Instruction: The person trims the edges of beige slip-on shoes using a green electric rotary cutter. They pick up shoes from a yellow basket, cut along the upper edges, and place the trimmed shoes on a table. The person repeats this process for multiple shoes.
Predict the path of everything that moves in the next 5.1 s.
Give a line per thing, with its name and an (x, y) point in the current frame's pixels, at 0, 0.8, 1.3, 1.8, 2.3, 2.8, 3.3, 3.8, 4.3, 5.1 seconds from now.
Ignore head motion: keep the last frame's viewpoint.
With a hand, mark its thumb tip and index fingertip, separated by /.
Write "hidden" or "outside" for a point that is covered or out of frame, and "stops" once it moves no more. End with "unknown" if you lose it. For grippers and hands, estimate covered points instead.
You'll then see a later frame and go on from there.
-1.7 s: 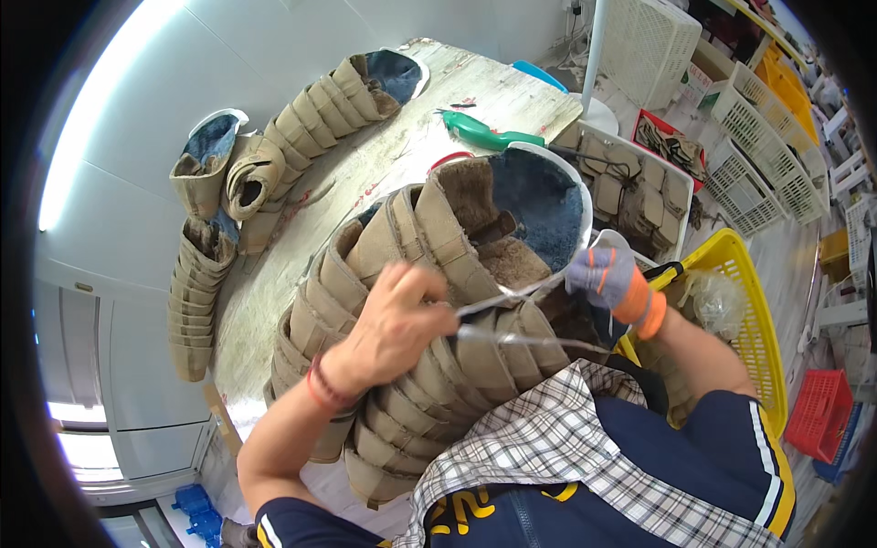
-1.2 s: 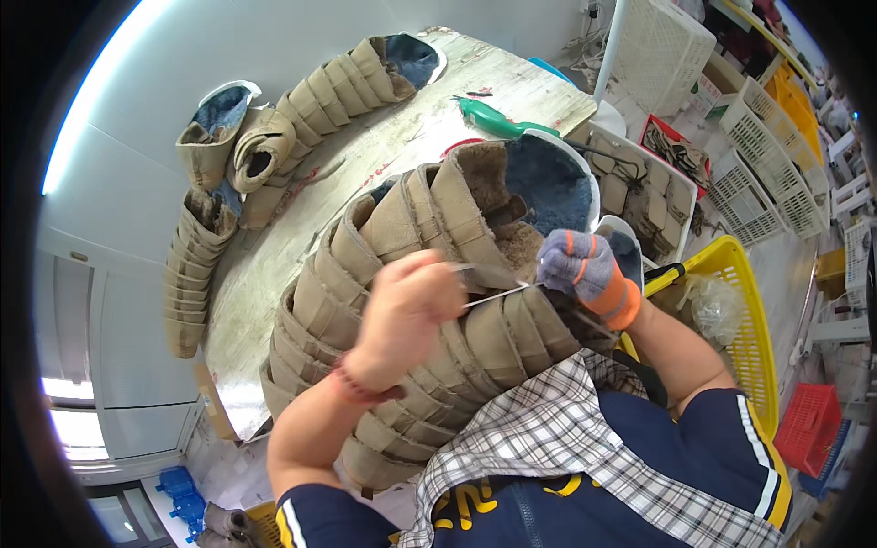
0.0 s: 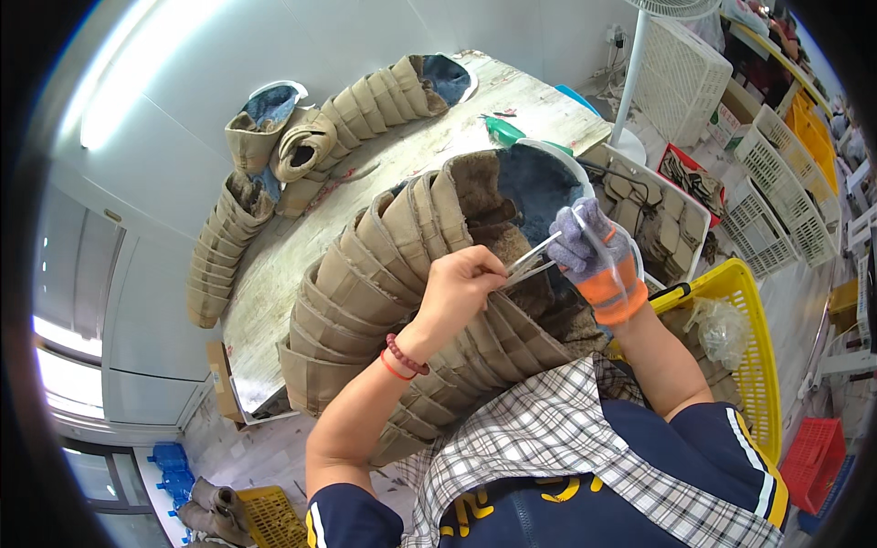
large bundle of nested beige shoe uppers: (432, 295) (432, 295) (432, 295) (432, 295) (432, 295) (446, 291) (437, 270) (437, 289) stops
white tying string: (528, 263) (484, 255) (482, 273) (489, 272) (489, 285) (507, 294) (521, 276) (498, 276) (481, 293) (481, 293)
white string offcut: hidden hidden hidden hidden hidden hidden hidden hidden (494, 155) (579, 143)
red-handled scissors: (499, 139) (499, 139) (499, 139) (499, 139) (499, 139) (499, 139) (499, 139) (551, 158) (602, 182) (620, 134)
left hand: (503, 280)/(503, 276) (481, 270)/(484, 272) (480, 253)/(473, 251) (486, 282)/(489, 276) (473, 287)/(473, 283) (443, 338)/(460, 327) (510, 299)/(501, 285) (498, 240)/(496, 246) (401, 93)/(418, 97) (549, 85)/(562, 86)
right hand: (598, 202)/(587, 223) (669, 179)/(667, 172) (488, 273)/(494, 274) (497, 280)/(502, 277) (527, 234)/(528, 266) (543, 225)/(562, 248) (497, 193)/(498, 183) (468, 192)/(467, 188) (584, 198)/(581, 176) (611, 165)/(589, 158)

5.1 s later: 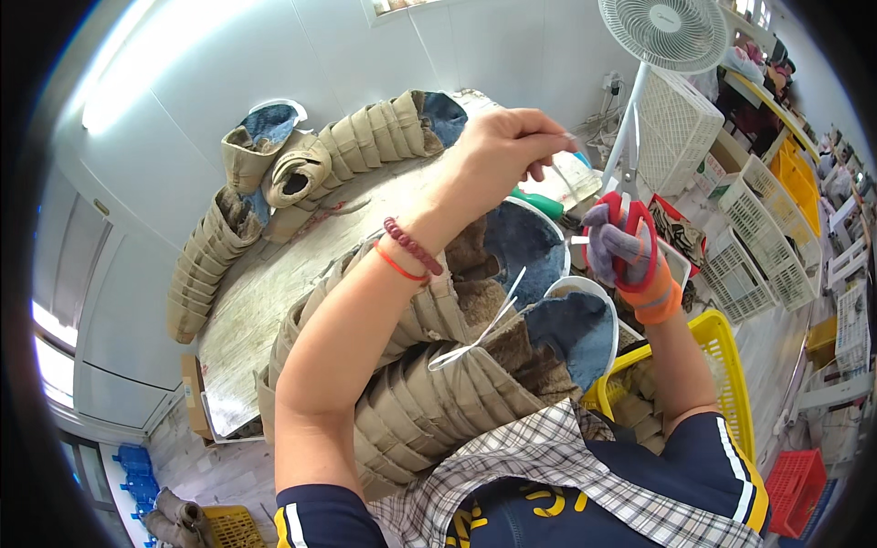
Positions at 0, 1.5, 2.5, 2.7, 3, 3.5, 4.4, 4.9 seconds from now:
large bundle of nested beige shoe uppers: (438, 345) (382, 402) hidden hidden outside hidden hidden hidden
white tying string: (477, 342) (450, 388) hidden hidden hidden hidden hidden hidden
white string offcut: (575, 192) hidden hidden hidden hidden (517, 250) stops
red-handled scissors: (626, 212) hidden hidden (462, 213) stops
left hand: (559, 147)/(571, 148) (346, 462)/(370, 457) unknown
right hand: (609, 229)/(588, 219) (534, 327)/(527, 311) (191, 528)/(166, 518) (322, 376)/(314, 375) (436, 335)/(428, 332) (619, 391)/(617, 386) (678, 460)/(687, 472) (702, 447)/(698, 461)

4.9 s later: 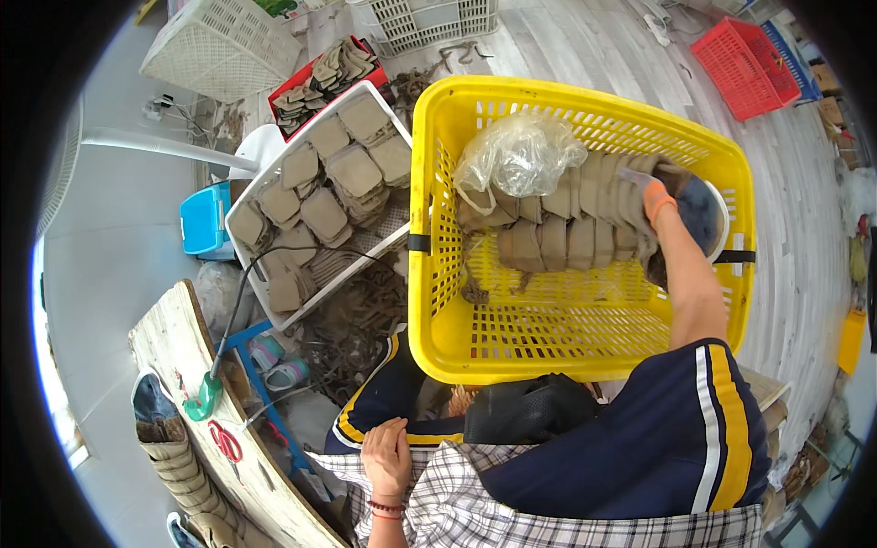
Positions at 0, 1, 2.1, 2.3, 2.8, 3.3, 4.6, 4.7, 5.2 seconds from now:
crumpled clear plastic bag: (523, 155) (523, 155) (523, 155) (523, 155) (523, 155) (523, 155) (523, 155) (523, 155) (477, 172)
stack of beige shoe uppers: (658, 203) (642, 231) (497, 366) (383, 417) (332, 410) (356, 420) outside outside outside
short stack of beige shoe uppers: (589, 186) (589, 186) (589, 186) (589, 186) (600, 206) (598, 197) (256, 523) (250, 506) (259, 529)
left hand: (401, 431)/(403, 424) (423, 389)/(427, 380) (481, 414)/(445, 380) (359, 499)/(344, 457) (342, 510)/(326, 484) (348, 512)/(332, 485) outside outside outside
right hand: (623, 177)/(636, 183) (606, 197)/(614, 206) (533, 376)/(503, 316) (400, 484)/(407, 437) (614, 203)/(617, 224) (562, 188)/(571, 195) outside/(296, 543) (279, 530)/(266, 511) (478, 223)/(513, 180)

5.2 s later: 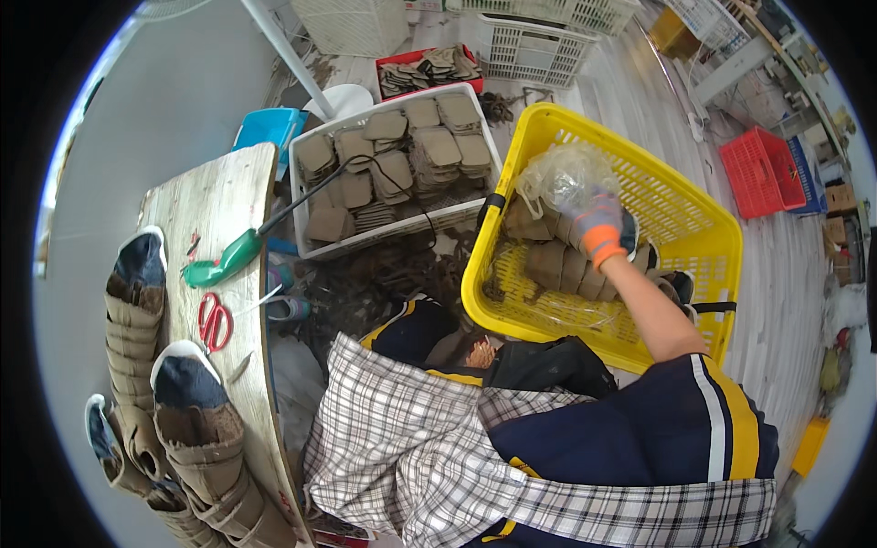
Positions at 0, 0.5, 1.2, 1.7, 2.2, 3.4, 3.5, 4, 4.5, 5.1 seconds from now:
green electric cutter: (226, 262) (226, 262) (226, 262) (226, 262) (226, 262) (247, 236) (254, 340) (321, 485) (331, 499) (350, 521)
crumpled clear plastic bag: (569, 178) (541, 286) (558, 294) (558, 294) (558, 294) hidden hidden hidden hidden hidden
stack of beige shoe uppers: (569, 226) (569, 226) (585, 210) (575, 223) (415, 271) (189, 346) stops
beige shoe upper with blue lining: hidden (525, 215) (528, 209) (524, 258) (329, 404) (320, 523) (322, 523) (327, 532) (332, 543) outside
left hand: outside (335, 443)/(325, 427) (356, 440)/(351, 431) (458, 327)/(452, 305) (358, 450)/(334, 418) outside/(325, 538) outside/(325, 537) unknown
right hand: (564, 207)/(595, 190) (549, 309)/(549, 312) (556, 203)/(563, 213) (592, 242)/(583, 226) (514, 257)/(483, 178) (262, 237)/(268, 216) (288, 333)/(284, 303) (360, 447)/(291, 460) (367, 458)/(300, 477) (395, 508)/(345, 500)

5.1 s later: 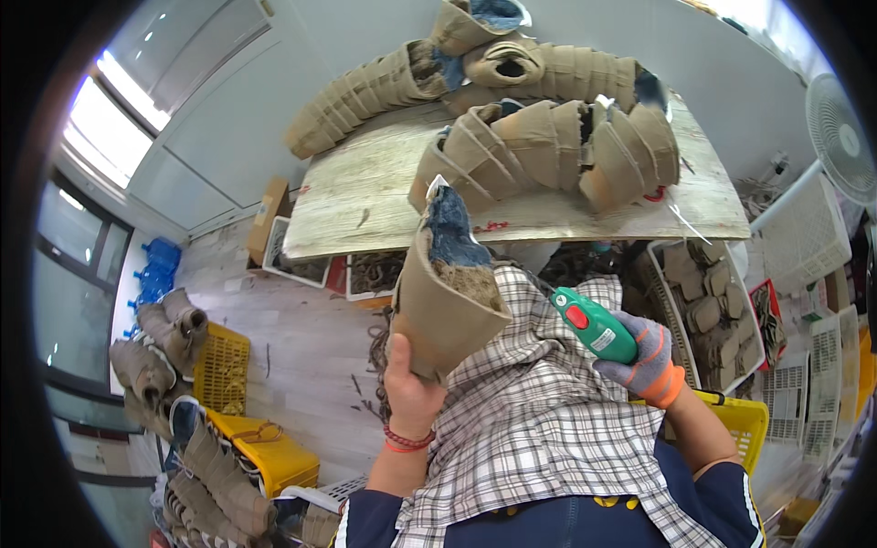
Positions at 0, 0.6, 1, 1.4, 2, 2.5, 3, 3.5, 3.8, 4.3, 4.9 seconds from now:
green electric cutter: (595, 326) (536, 295) (545, 270) (562, 230) (643, 256) (626, 249) (595, 259) (592, 274) (576, 283) (547, 280) (543, 251)
beige shoe upper with blue lining: (445, 290) (400, 216) (419, 197) (445, 218) (342, 187) stops
beige shoe upper with blue lining: (439, 187) (439, 187) (439, 187) (439, 187) (439, 187) (363, 170) (408, 216) (424, 224) (436, 229) (411, 216) (401, 196)
left hand: (412, 343)/(411, 306) (403, 300)/(385, 273) (456, 310)/(433, 284) (471, 332)/(440, 305) (404, 207)/(410, 213) (358, 196)/(351, 181) (326, 223)/(340, 202) unknown
right hand: (594, 367)/(605, 320) (541, 350)/(556, 293) (545, 320)/(559, 283) (571, 259)/(567, 268) (641, 281)/(641, 279) (619, 278)/(637, 260) (591, 295)/(623, 259) (589, 311)/(617, 267) (576, 322)/(600, 275) (546, 332)/(566, 285) (543, 305)/(559, 267)

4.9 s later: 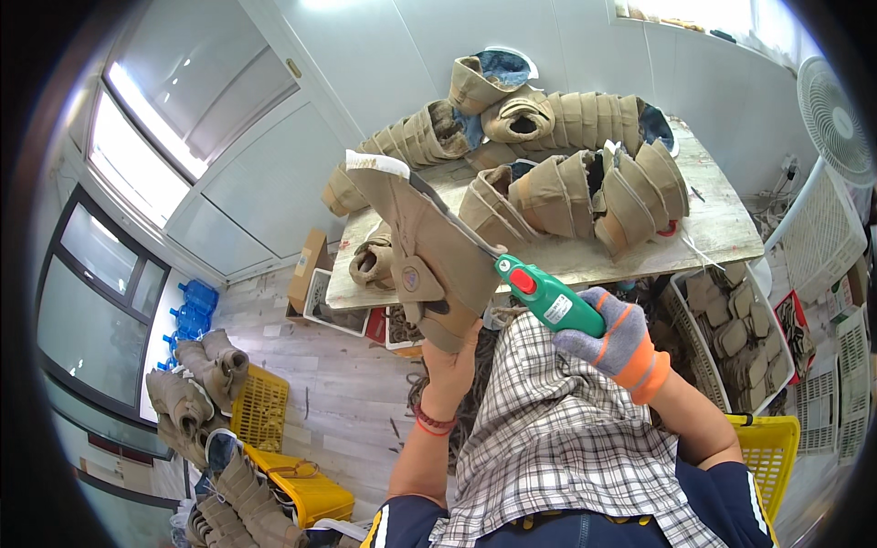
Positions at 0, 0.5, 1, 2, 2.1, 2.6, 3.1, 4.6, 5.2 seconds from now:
green electric cutter: (551, 299) (568, 271) (655, 281) (626, 292) (601, 292) (574, 308) (566, 321) (550, 308) (580, 282)
beige shoe upper with blue lining: (432, 258) (472, 258) (344, 246) (388, 207) stops
nested pair of beige shoe uppers: (488, 210) (488, 210) (488, 210) (415, 253) (403, 269) (428, 299) (438, 309) (455, 277) (445, 284)
left hand: (475, 326)/(477, 311) (496, 348)/(514, 331) (362, 302)/(353, 288) (354, 256)/(371, 243) (338, 277)/(353, 262) (347, 311)/(362, 295) (361, 317)/(377, 302) (417, 361)/(409, 322) (457, 377)/(445, 357)
right hand: (555, 344)/(570, 310) (582, 281)/(573, 296) (664, 286)/(659, 302) (622, 326)/(643, 297) (600, 328)/(621, 294) (582, 337)/(605, 300) (573, 351)/(590, 308) (562, 344)/(572, 319) (585, 312)/(592, 312)

